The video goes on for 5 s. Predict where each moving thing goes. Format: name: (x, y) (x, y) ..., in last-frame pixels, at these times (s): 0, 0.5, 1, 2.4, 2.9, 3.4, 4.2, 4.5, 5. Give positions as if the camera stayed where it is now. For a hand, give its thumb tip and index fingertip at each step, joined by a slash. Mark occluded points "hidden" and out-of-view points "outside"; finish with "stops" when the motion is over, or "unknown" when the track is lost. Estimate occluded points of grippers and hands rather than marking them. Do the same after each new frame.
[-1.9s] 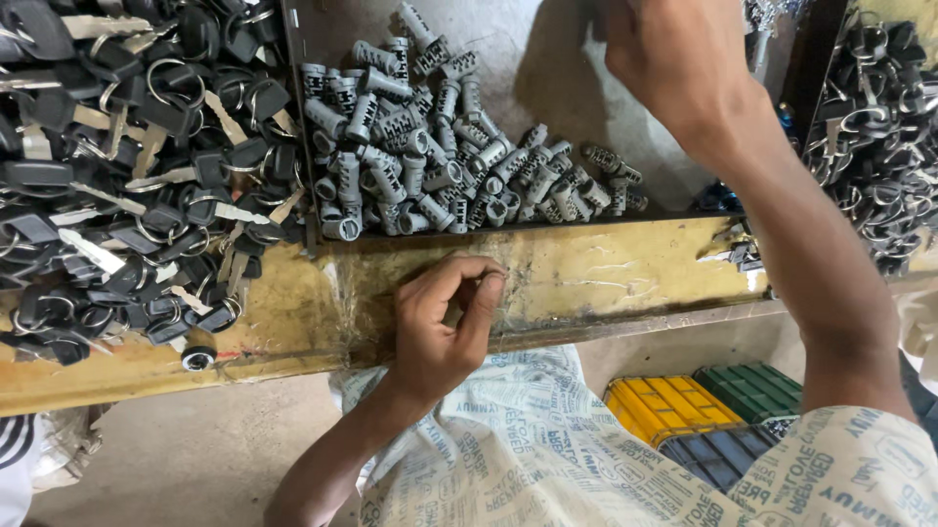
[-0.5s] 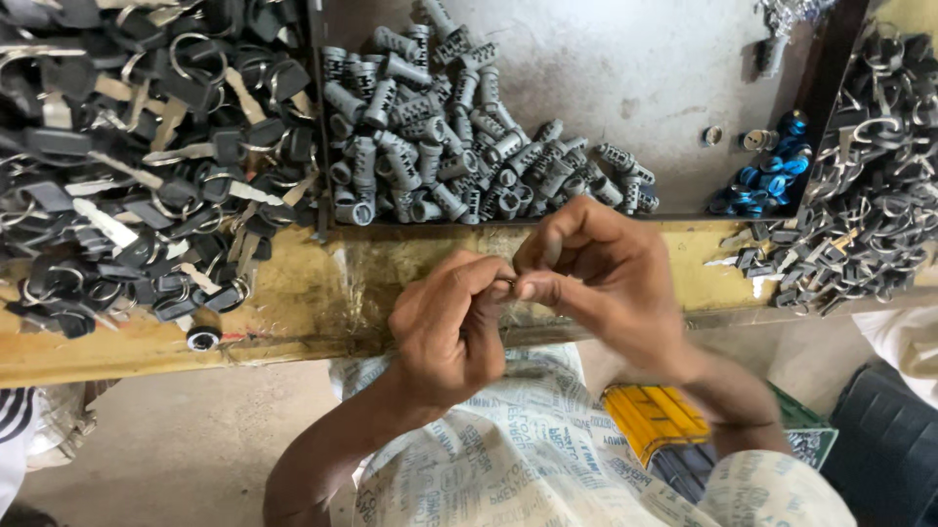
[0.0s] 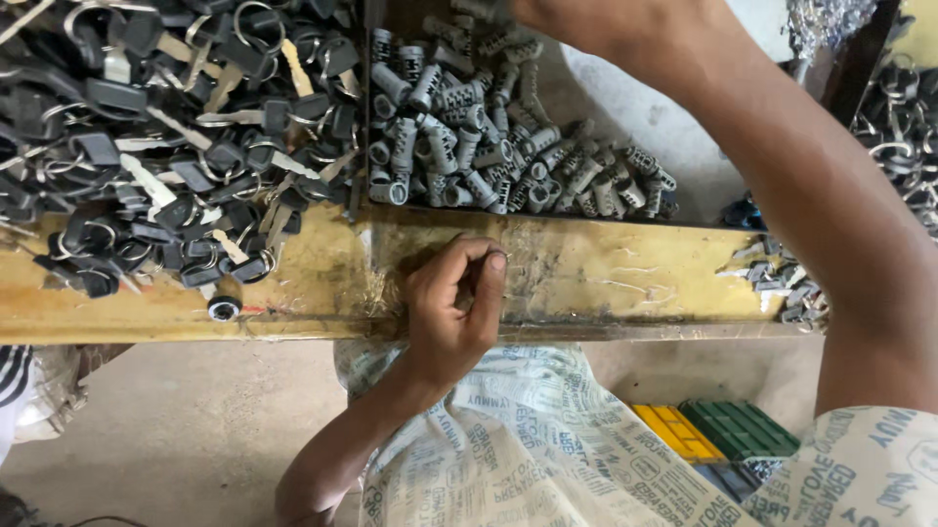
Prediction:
gray lock cylinder: hidden hidden hidden hidden hidden (562, 293) (557, 279) (554, 270) (579, 295)
left hand: (497, 259)/(499, 261) (492, 256)/(497, 261) (527, 273)/(543, 275) (500, 257)/(508, 256) (505, 259)/(515, 268) (537, 278)/(546, 302) (541, 270)/(541, 278) (542, 260)/(535, 269) (590, 310)/(579, 280)

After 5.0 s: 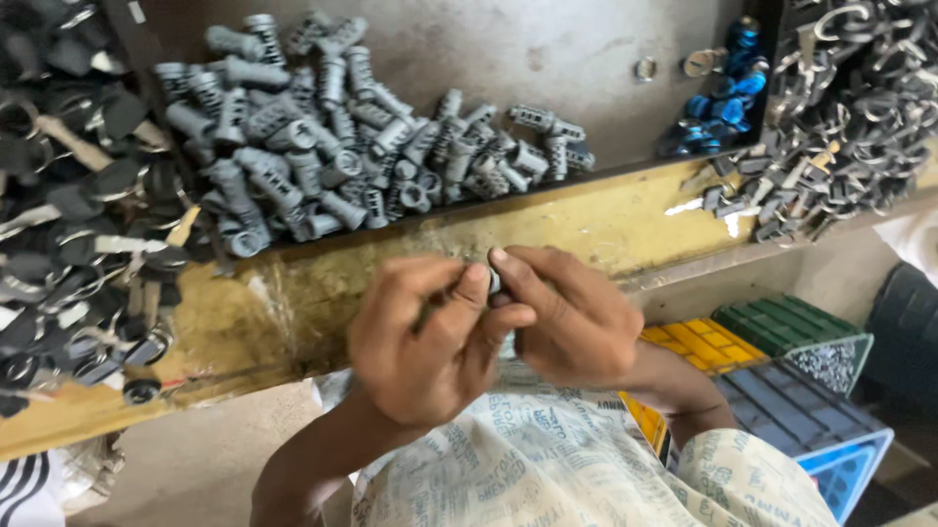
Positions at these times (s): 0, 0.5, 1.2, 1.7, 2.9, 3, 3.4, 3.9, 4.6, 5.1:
gray lock cylinder: (494, 281) (459, 274) (461, 268) stops
blue lock cap: hidden hidden hidden (612, 84) hidden hidden (622, 33) (615, 51) (623, 81) (630, 57)
left hand: (501, 299)/(480, 271) (449, 270)/(456, 264) (455, 261)/(457, 257) stops
right hand: (516, 271)/(508, 245) (662, 84)/(676, 74) (647, 57)/(649, 37) (660, 80)/(655, 40) (686, 44)/(680, 6) (685, 38)/(678, 10) (648, 49)/(647, 41) (628, 68)/(634, 45) (630, 84)/(630, 86) (633, 59)/(649, 50)

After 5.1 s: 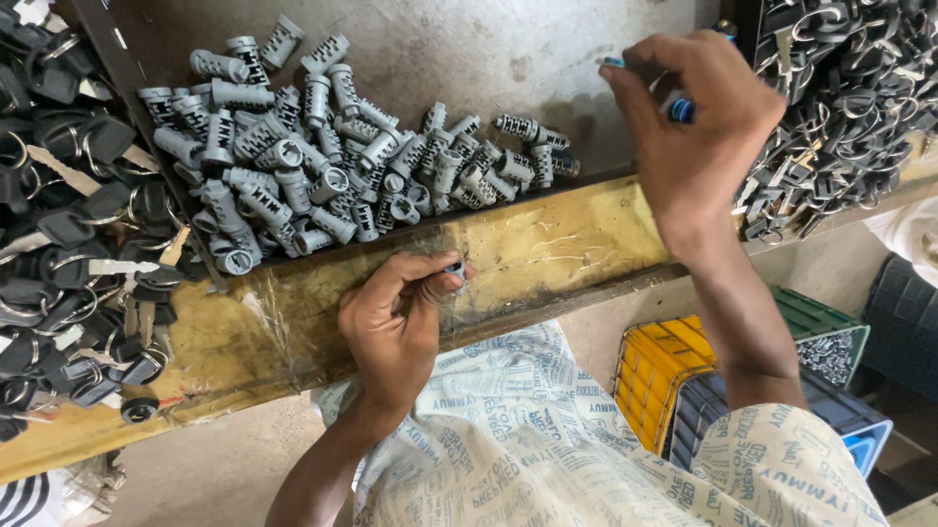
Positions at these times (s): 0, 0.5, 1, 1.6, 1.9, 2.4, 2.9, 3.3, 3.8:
gray lock cylinder: (456, 269) (458, 269) (459, 267) (456, 269) (454, 267) (453, 267) (453, 264) (491, 296) (474, 356)
blue lock cap: (613, 62) (586, 95) (604, 104) (597, 141) (597, 141) (597, 141) (594, 130) (508, 285) (480, 342)
left hand: (450, 267)/(452, 261) (453, 265)/(455, 260) (453, 266)/(456, 259) (453, 265)/(452, 259) (451, 264)/(452, 258) (454, 265)/(452, 258) (449, 262)/(451, 256) (479, 305)/(483, 295) (468, 339)/(466, 311)
right hand: (616, 63)/(631, 54) (610, 109)/(615, 74) (619, 126)/(625, 98) (608, 120)/(614, 99) (631, 76)/(633, 77) (661, 70)/(639, 67) (596, 133)/(603, 118) (512, 298)/(527, 281) (478, 377)/(480, 327)

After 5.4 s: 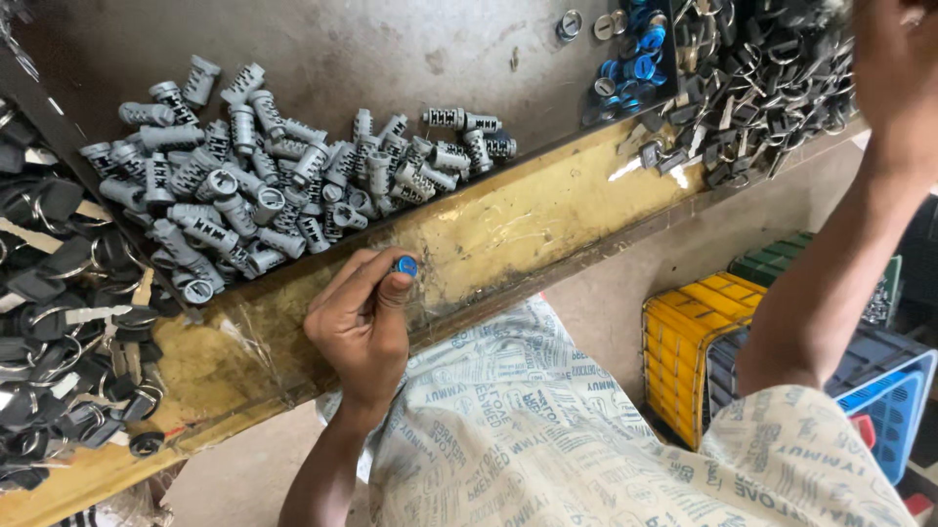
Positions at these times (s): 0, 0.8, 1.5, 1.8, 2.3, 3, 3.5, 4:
gray lock cylinder: (403, 271) (396, 278) (416, 283) (424, 297) (436, 252) (428, 252) stops
blue lock cap: (406, 266) (399, 275) (419, 280) (429, 296) (442, 248) (440, 243) stops
black-headed keys on a ring: hidden (460, 220) (448, 278) (502, 290) (473, 243) (459, 228) stops
left hand: (407, 265)/(403, 253) (398, 277)/(404, 253) (414, 278)/(422, 262) (421, 293)/(425, 276) (437, 254)/(433, 231) (414, 264)/(404, 252) (437, 262)/(440, 248) (418, 265)/(421, 262)
right hand: (847, 12)/(829, 7) (457, 236)/(452, 200) (445, 279)/(472, 283) (446, 277)/(467, 283) (488, 205)/(520, 215) outside (484, 170)/(473, 161) outside

